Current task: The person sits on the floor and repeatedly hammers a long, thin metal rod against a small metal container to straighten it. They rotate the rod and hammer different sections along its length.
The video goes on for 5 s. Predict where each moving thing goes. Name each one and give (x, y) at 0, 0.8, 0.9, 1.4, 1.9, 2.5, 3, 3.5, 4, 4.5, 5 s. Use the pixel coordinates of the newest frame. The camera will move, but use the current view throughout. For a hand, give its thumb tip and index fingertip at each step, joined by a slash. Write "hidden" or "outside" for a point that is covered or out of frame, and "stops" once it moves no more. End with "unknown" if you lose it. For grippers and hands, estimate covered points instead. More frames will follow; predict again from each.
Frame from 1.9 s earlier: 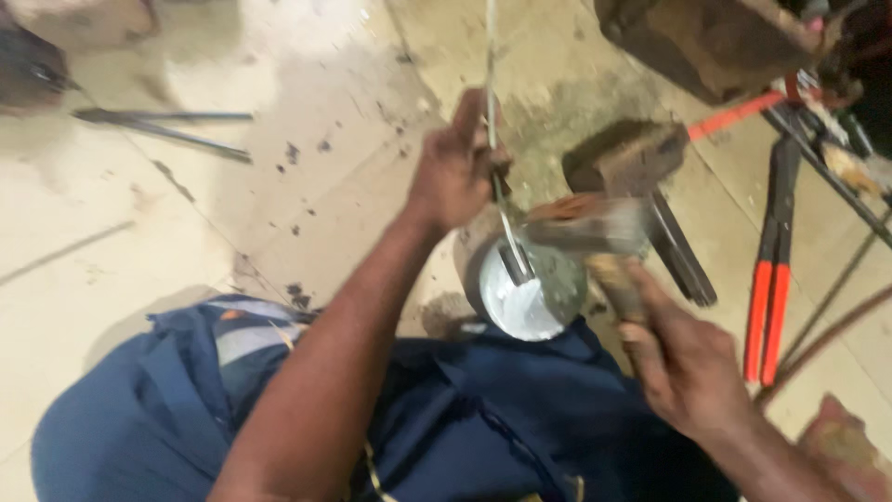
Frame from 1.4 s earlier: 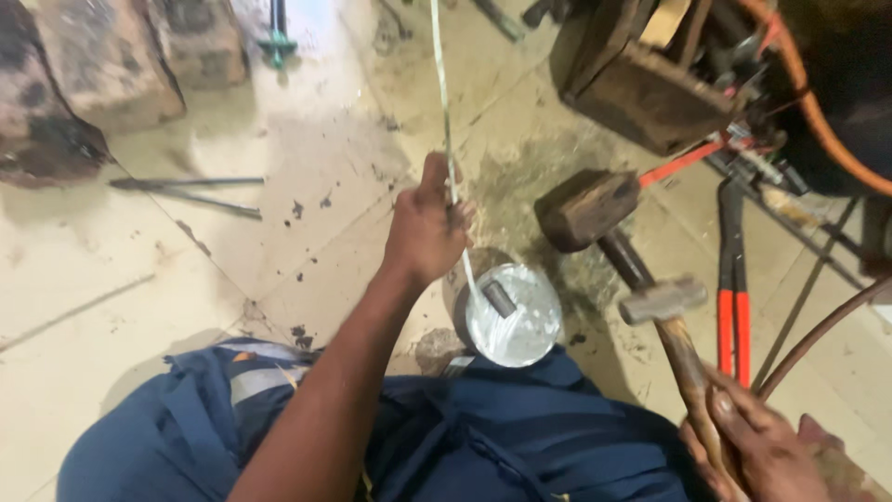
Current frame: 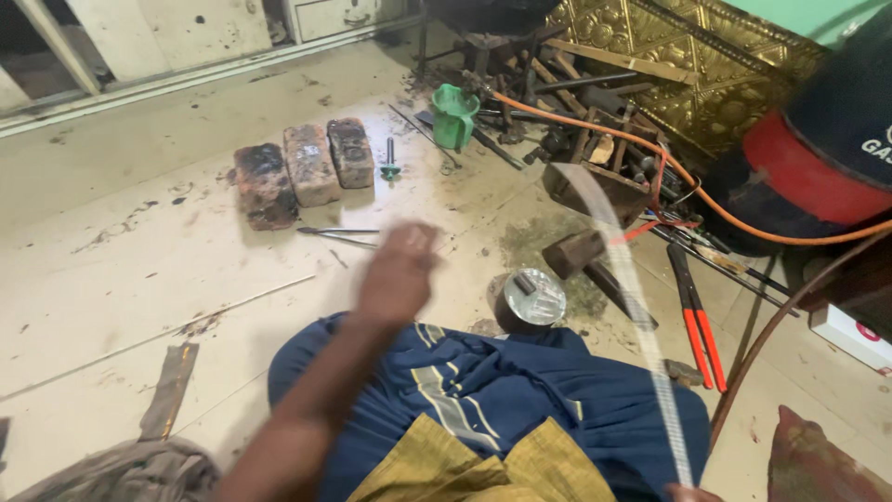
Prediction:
long thin metal rod: (645, 328) (556, 296) (544, 292) (479, 268) (488, 302) (460, 279) (489, 294) (499, 298) (491, 294) (505, 299) (505, 297)
small wooden-handled hammer: (686, 382) (686, 382) (686, 382) (686, 382) (686, 382) (683, 412) (725, 410) (702, 325) (557, 314) (555, 299) (559, 315)
left hand: (429, 261)/(434, 233) (562, 448)/(555, 451) (558, 429)/(550, 432) (488, 263)/(486, 255) (477, 273)/(473, 272) (448, 268)/(439, 270) (460, 273)/(453, 273) (473, 282)/(460, 279) (484, 285)/(468, 275) stops
right hand: (634, 471)/(636, 466) (504, 390)/(507, 382) (512, 358)/(516, 351) (550, 379)/(548, 379) (536, 329)/(535, 309) (674, 406)/(696, 396) (715, 413)/(725, 429) (699, 349)/(719, 324) (562, 350)/(575, 325) (558, 339)/(565, 306) (572, 349)/(579, 319)

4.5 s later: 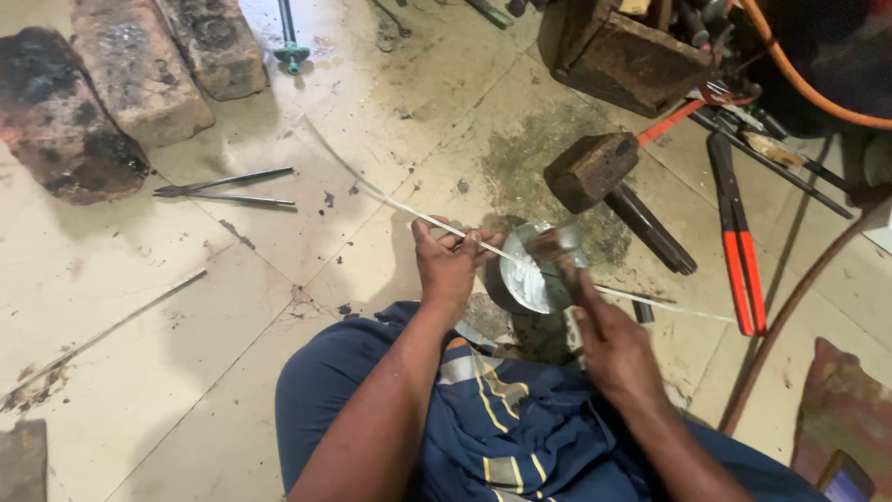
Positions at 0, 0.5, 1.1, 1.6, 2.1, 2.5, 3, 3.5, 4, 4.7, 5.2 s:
long thin metal rod: (495, 251) (495, 250) (502, 253) (497, 251) (514, 254) (512, 252) (520, 257) (514, 252) (500, 252) (485, 251) (472, 252)
small wooden-handled hammer: (580, 286) (583, 305) (601, 290) (571, 317) (641, 290) (618, 295) (593, 286) (599, 291) (580, 307) (601, 294) (572, 304)
left hand: (474, 234)/(447, 220) (472, 231)/(443, 220) (466, 232)/(444, 224) (423, 215)/(404, 211) (441, 223)/(426, 221) (444, 220)/(430, 220) (455, 223)/(438, 220) (446, 220)/(431, 217) (431, 227)/(413, 229) (407, 234)/(389, 236) (386, 232)/(369, 235)
right hand: (573, 314)/(583, 268) (591, 326)/(601, 283) (600, 325)/(617, 284) (574, 348)/(582, 304) (634, 327)/(656, 287) (605, 319)/(616, 277) (588, 317)/(603, 275) (600, 319)/(615, 282) (587, 321)/(602, 279) (594, 316)/(611, 277) (567, 319)/(574, 277)

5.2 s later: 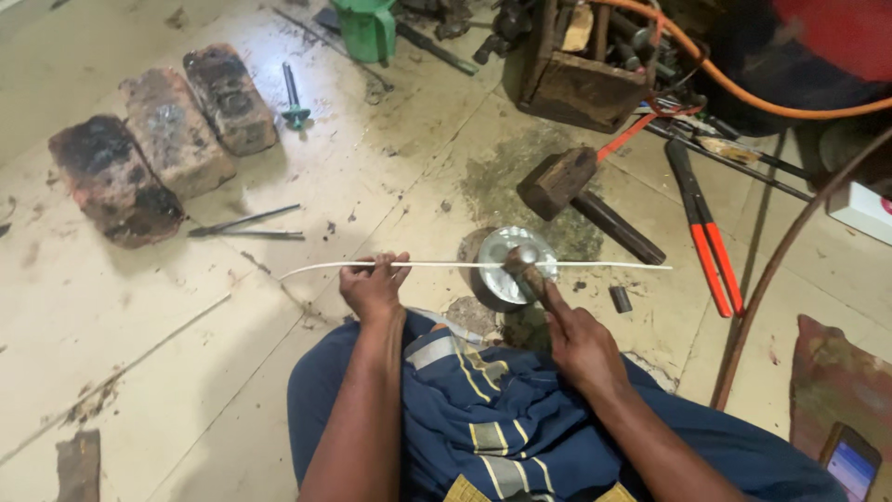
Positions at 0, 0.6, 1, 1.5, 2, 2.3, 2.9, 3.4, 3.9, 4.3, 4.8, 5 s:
long thin metal rod: (463, 265) (445, 263) (409, 267) (398, 266) (377, 268) (364, 272) (338, 278) (346, 277) (355, 273) stops
small wooden-handled hammer: (541, 290) (535, 279) (554, 271) (562, 265) (562, 264) (561, 266) (584, 273) (588, 277) (555, 271) (529, 283) (560, 278) (551, 274)
left hand: (385, 254)/(370, 258) (362, 255)/(346, 259) (320, 260)/(307, 265) (301, 263)/(288, 269) (280, 266)/(267, 272) (271, 271)/(259, 278) (241, 281)/(225, 284) (262, 282)/(246, 283) (271, 272)/(254, 275) stops
right hand: (550, 314)/(552, 275) (541, 312)/(546, 274) (553, 302)/(560, 266) (562, 296)/(572, 261) (564, 294)/(574, 260) (562, 295)/(572, 263) (578, 294)/(587, 261) (585, 300)/(597, 268) (557, 300)/(564, 262) (542, 305)/(545, 268) (565, 298)/(572, 263) (551, 300)/(555, 266)

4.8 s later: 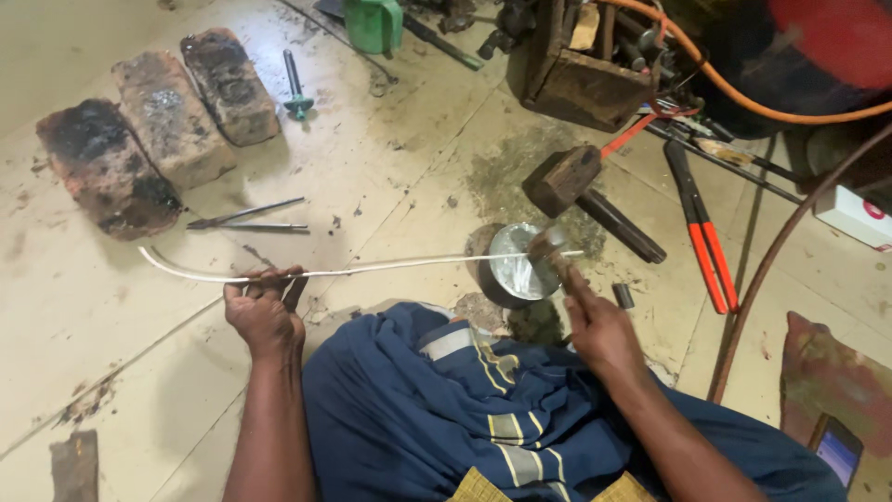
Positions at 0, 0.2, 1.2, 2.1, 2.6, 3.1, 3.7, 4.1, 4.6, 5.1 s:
long thin metal rod: (355, 269) (359, 267) (356, 256) (393, 251) (431, 245) (451, 243) (458, 242) (470, 249) stops
small wooden-handled hammer: (566, 275) (558, 271) (575, 333) (594, 277) (575, 273) (564, 275) (561, 275) (574, 345) (564, 349) (559, 350)
left hand: (274, 269)/(254, 273) (277, 269)/(257, 271) (274, 251)/(264, 261) (333, 239)/(320, 248) (371, 231)/(355, 231) (405, 223)/(389, 223) (406, 222)/(390, 226) (404, 223)/(393, 223) (432, 234)/(430, 233) (432, 235)/(430, 234)
right hand: (571, 295)/(578, 260) (557, 296)/(562, 263) (576, 329)/(570, 306) (591, 298)/(603, 264) (572, 303)/(582, 268) (566, 303)/(577, 270) (558, 304)/(566, 270) (581, 346)/(574, 325) (572, 354)/(550, 357) (568, 351)/(546, 355)

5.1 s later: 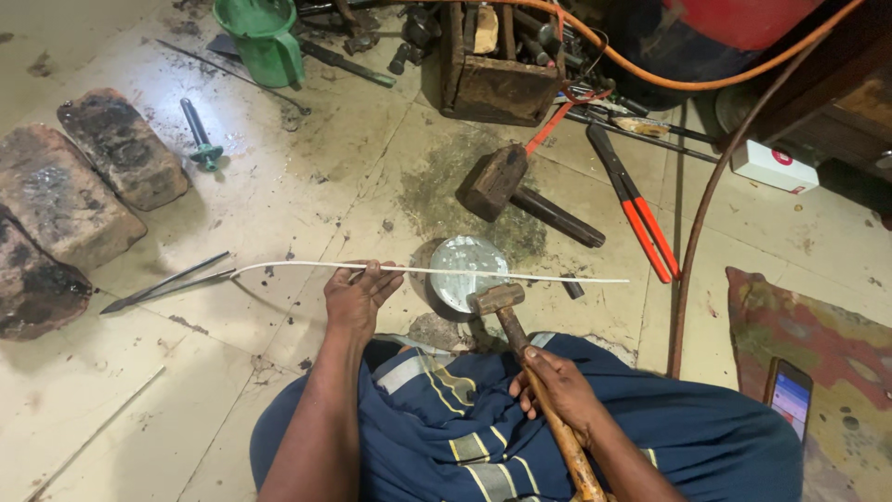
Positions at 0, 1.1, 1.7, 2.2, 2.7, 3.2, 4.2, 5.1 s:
long thin metal rod: (421, 271) (340, 284) (310, 287) (287, 296) (249, 309) (221, 309) (380, 129) (350, 322)
small wooden-handled hammer: (523, 351) (522, 344) (524, 282) (516, 270) (510, 275) (521, 274) (558, 328) (499, 298)
left hand: (375, 262)/(373, 261) (298, 289)/(268, 285) (292, 286)/(267, 282) (275, 294)/(241, 294) (242, 305)/(207, 306) (217, 304)/(179, 305) (361, 144)/(371, 116) (435, 289)/(426, 235)
right hand: (531, 351)/(511, 358) (532, 344)/(513, 349) (524, 314)/(534, 270) (521, 303)/(526, 264) (519, 307)/(521, 268) (529, 304)/(532, 266) (558, 348)/(560, 317) (511, 335)/(512, 292)

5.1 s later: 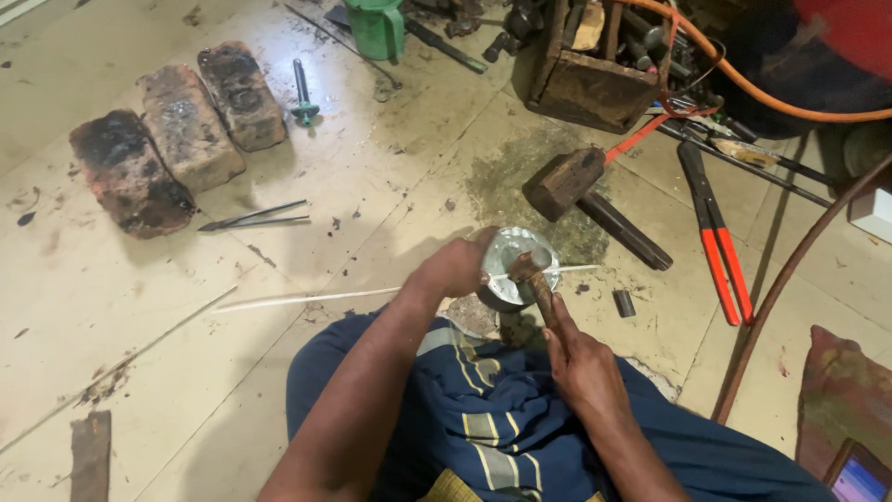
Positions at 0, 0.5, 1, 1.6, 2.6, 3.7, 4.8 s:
long thin metal rod: (397, 289) (417, 282) (476, 271) (478, 270) (503, 268) (544, 251) (559, 248)
small wooden-handled hammer: (544, 297) (553, 294) (578, 283) (571, 289) (537, 280) (561, 276) (553, 284)
left hand: (483, 275)/(486, 222) (362, 295)/(371, 286) (440, 272)/(442, 274) (438, 272)/(441, 276) (474, 271)/(463, 260) (472, 276)/(479, 271) (474, 275)/(475, 273)
right hand: (547, 336)/(557, 294) (557, 329)/(570, 291) (583, 311)/(596, 273) (572, 325)/(579, 285) (548, 324)/(551, 283) (560, 310)/(573, 273) (560, 317)/(567, 278)

